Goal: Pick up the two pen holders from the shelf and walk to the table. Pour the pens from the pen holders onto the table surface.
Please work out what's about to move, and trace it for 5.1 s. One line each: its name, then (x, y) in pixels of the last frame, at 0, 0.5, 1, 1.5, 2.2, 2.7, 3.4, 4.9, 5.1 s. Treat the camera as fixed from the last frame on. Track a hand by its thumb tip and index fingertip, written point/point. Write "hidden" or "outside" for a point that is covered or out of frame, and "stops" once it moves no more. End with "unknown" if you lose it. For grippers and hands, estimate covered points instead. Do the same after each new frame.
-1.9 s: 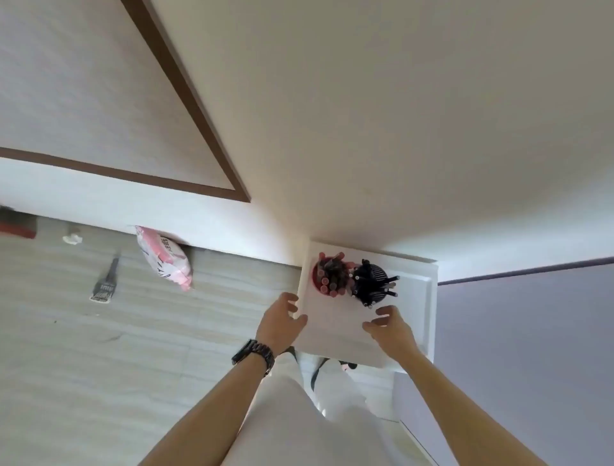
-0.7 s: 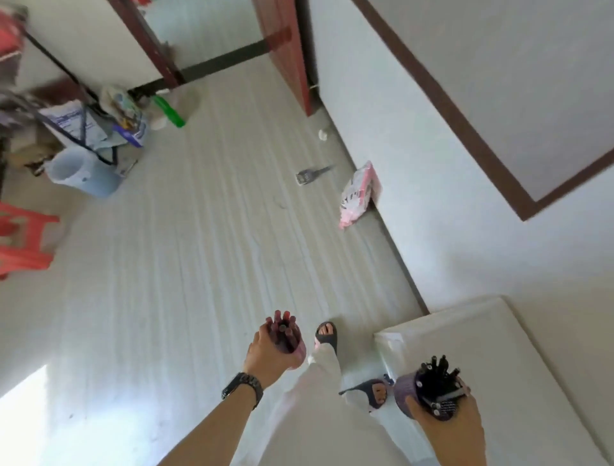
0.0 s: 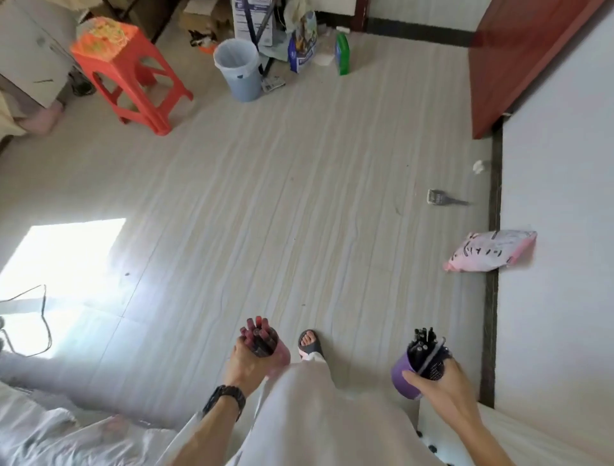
pink pen holder: (272, 353) (218, 301) (168, 207) (119, 124) (111, 43) (98, 6) outside outside outside
purple pen holder: (413, 373) (339, 259) (254, 153) (216, 106) (179, 15) outside outside outside outside
bunch of red markers: (258, 336) (201, 292) (146, 206) (103, 120) (96, 40) (85, 4) outside outside outside
bunch of black pens: (427, 352) (353, 240) (255, 137) (225, 91) (188, 6) outside outside outside outside
left hand: (284, 355)/(264, 346) (227, 300)/(214, 294) (172, 201)/(163, 203) (123, 116)/(112, 120) (110, 30)/(100, 40) outside/(88, 4) outside outside outside
right hand: (407, 381)/(424, 372) (332, 263)/(346, 254) (247, 156)/(257, 149) (205, 102)/(223, 99) (172, 12)/(184, 7) outside outside outside outside

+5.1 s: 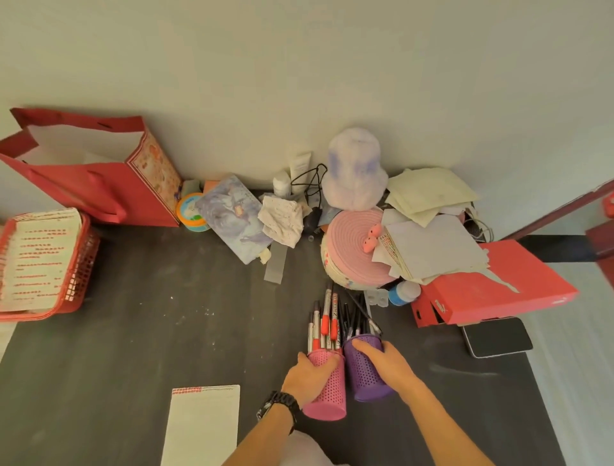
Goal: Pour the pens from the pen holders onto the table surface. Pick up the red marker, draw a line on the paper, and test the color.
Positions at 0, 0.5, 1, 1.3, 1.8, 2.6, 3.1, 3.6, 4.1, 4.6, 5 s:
pink pen holder: (326, 386) (315, 436) outside outside (112, 385) (112, 343) stops
purple pen holder: (366, 368) (382, 439) outside outside (211, 377) (168, 339) stops
bunch of red markers: (324, 323) (319, 344) stops
bunch of black pens: (357, 315) (362, 346) stops
left hand: (337, 355)/(305, 353) (337, 408)/(304, 398) outside outside (132, 404)/(84, 375) (122, 363)/(85, 332) (144, 418)/(139, 382) (217, 422)/(215, 384) (229, 413)/(224, 374) (221, 426)/(220, 383) (221, 410)/(224, 369)
right hand: (352, 342)/(366, 348) (362, 416)/(378, 408) outside/(384, 437) outside/(341, 450) (184, 410)/(210, 349) (147, 366)/(176, 314) (199, 399)/(224, 361) (271, 402)/(278, 383) (282, 341)/(302, 314) (301, 368)/(308, 361) (326, 329)/(336, 318)

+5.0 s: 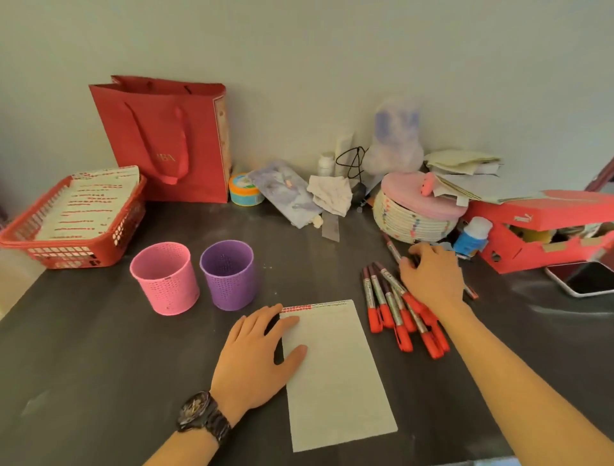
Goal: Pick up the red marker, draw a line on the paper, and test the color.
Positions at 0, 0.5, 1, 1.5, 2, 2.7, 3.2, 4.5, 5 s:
red marker: (393, 250) (393, 250) (393, 250) (389, 246) (395, 285) (380, 421) (391, 423) (332, 326) (327, 336)
left hand: (304, 345)/(295, 311) (309, 336)/(299, 306) (303, 337)/(295, 310) (301, 337)/(295, 308) (310, 370)/(303, 334) (340, 411)/(332, 448) (332, 409)/outside (310, 412)/(295, 376) (305, 405)/(294, 381)
right hand: (407, 260)/(413, 253) (443, 250)/(452, 247) (431, 268)/(449, 262) (395, 259)/(403, 249) (393, 293)/(395, 272) (383, 402)/(369, 409) (388, 372)/(401, 424) (304, 317)/(307, 328) (303, 329)/(308, 346)

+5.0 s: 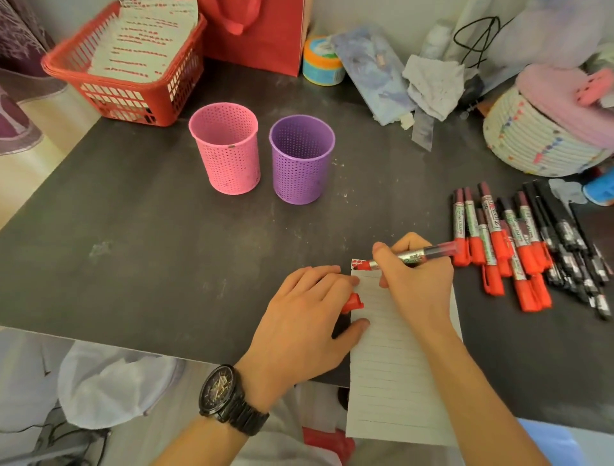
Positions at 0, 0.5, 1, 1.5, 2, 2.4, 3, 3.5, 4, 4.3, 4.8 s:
red marker: (408, 257) (406, 257) (406, 257) (406, 257) (406, 256) (450, 259) (435, 291) (435, 294) (437, 294) (415, 298) (492, 262)
left hand: (370, 321)/(357, 293) (368, 321)/(355, 296) (368, 321)/(354, 297) (367, 321)/(354, 295) (369, 322)/(355, 293) (370, 320)/(358, 287) (360, 296)/(351, 279) (356, 293)/(361, 270) (358, 298)/(366, 279) (379, 306)/(377, 279) (444, 258)/(446, 230)
right hand: (378, 242)/(384, 262) (374, 241)/(380, 260) (375, 242)/(380, 259) (377, 242)/(381, 259) (378, 243)/(383, 261) (419, 229)/(416, 240) (436, 278)/(415, 278) (451, 275)/(413, 278) (445, 274)/(413, 284) (433, 272)/(403, 283) (513, 277)/(492, 256)

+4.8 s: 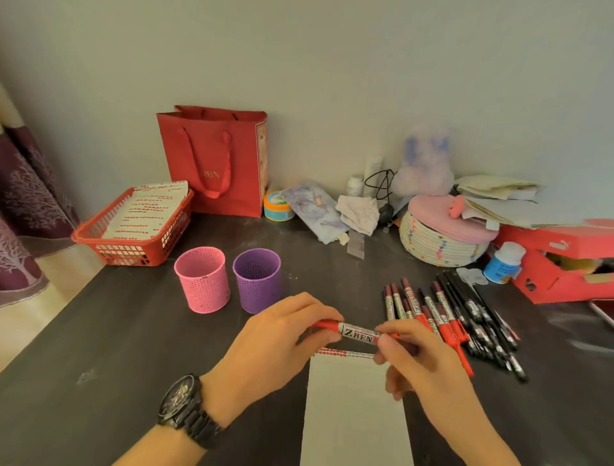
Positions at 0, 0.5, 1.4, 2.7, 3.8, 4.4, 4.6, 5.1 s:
red marker: (359, 333) (350, 343) (325, 390) (157, 398) stops
red marker: (390, 304) (390, 304) (390, 304) (390, 304) (390, 304) (388, 306) (382, 304) (328, 346)
left hand: (341, 337)/(347, 317) (280, 242)/(320, 253) (308, 310)/(309, 346) (148, 421)/(140, 404) (318, 374)/(316, 344) (395, 323)/(375, 321) (380, 311)/(368, 320) (295, 342)/(311, 377)
right hand: (378, 342)/(372, 331) (364, 371)/(347, 359) (339, 400)/(325, 407) (254, 416)/(266, 383) (373, 412)/(373, 393) (394, 424)/(395, 404) (393, 425)/(395, 405) (396, 426)/(394, 410)

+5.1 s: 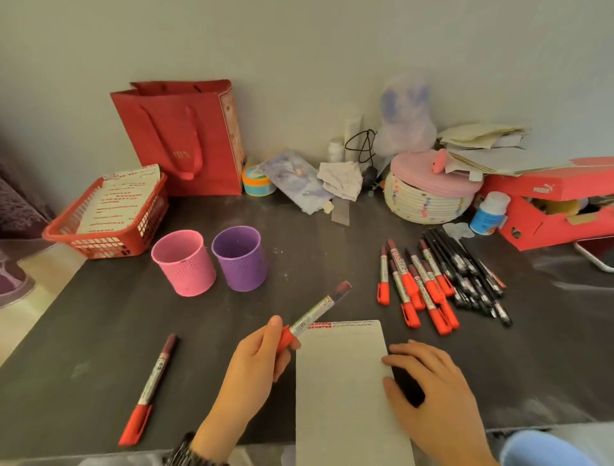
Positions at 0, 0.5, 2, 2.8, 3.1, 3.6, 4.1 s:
red marker: (313, 314) (329, 371) (392, 342) (346, 313) (352, 323) (345, 326) (341, 328)
left hand: (277, 314)/(298, 345) (286, 368)/(306, 403) (258, 342)/(262, 375) (306, 372)/(284, 351) (305, 371)/(294, 348) (309, 372)/(290, 353) (309, 372)/(288, 354)
right hand: (386, 381)/(383, 366) (347, 357)/(332, 350) (414, 288)/(414, 326) (319, 302)/(322, 314) (328, 312)/(331, 330) (323, 317)/(327, 334) (320, 320)/(323, 338)

